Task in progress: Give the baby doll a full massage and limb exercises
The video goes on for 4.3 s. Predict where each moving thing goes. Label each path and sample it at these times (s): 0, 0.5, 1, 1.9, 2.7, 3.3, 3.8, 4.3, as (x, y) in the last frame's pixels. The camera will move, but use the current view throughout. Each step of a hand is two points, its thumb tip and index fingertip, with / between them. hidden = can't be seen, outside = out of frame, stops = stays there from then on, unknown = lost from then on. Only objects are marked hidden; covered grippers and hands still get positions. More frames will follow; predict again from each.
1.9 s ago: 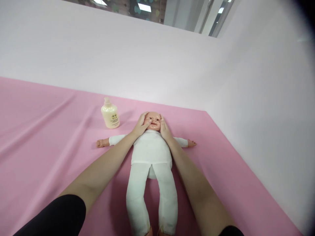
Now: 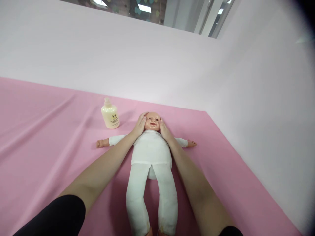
left hand: (145, 117)/(147, 113) (145, 117)/(147, 113) (151, 123)/(148, 113) (145, 117)/(147, 113) (146, 117)/(146, 114) (152, 124)/(147, 113) (150, 121)/(147, 112) (146, 116)/(146, 112)

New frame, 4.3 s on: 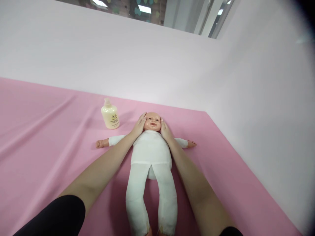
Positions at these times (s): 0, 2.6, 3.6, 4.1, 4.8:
left hand: (145, 117)/(146, 112) (151, 121)/(148, 112) (145, 116)/(147, 114) (152, 124)/(147, 112) (153, 124)/(148, 112)

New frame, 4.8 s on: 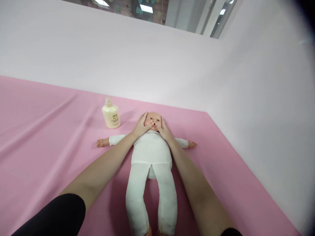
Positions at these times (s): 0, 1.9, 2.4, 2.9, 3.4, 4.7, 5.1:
left hand: (153, 124)/(148, 112) (153, 128)/(147, 112) (151, 127)/(146, 111) (147, 118)/(147, 112) (147, 118)/(147, 112) (148, 119)/(147, 112) (151, 125)/(146, 111)
right hand: (155, 123)/(161, 116) (151, 130)/(163, 115) (154, 125)/(162, 115) (161, 120)/(161, 114) (159, 120)/(161, 114) (160, 120)/(160, 114) (154, 125)/(162, 115)

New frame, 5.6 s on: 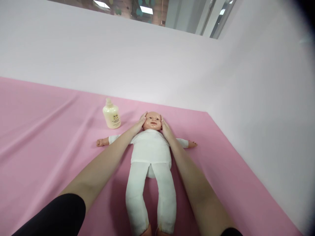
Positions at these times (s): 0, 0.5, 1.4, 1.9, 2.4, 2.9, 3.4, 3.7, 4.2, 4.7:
left hand: (147, 117)/(147, 112) (147, 121)/(146, 112) (145, 126)/(146, 113) (145, 127)/(146, 113) (145, 128)/(147, 113) (149, 131)/(146, 112) (151, 129)/(146, 111) (152, 129)/(146, 111) (151, 129)/(146, 111) (149, 128)/(147, 112)
right hand: (161, 119)/(160, 114) (160, 124)/(160, 115) (161, 127)/(160, 115) (161, 128)/(160, 115) (161, 128)/(160, 115) (159, 130)/(160, 115) (155, 131)/(162, 115) stops

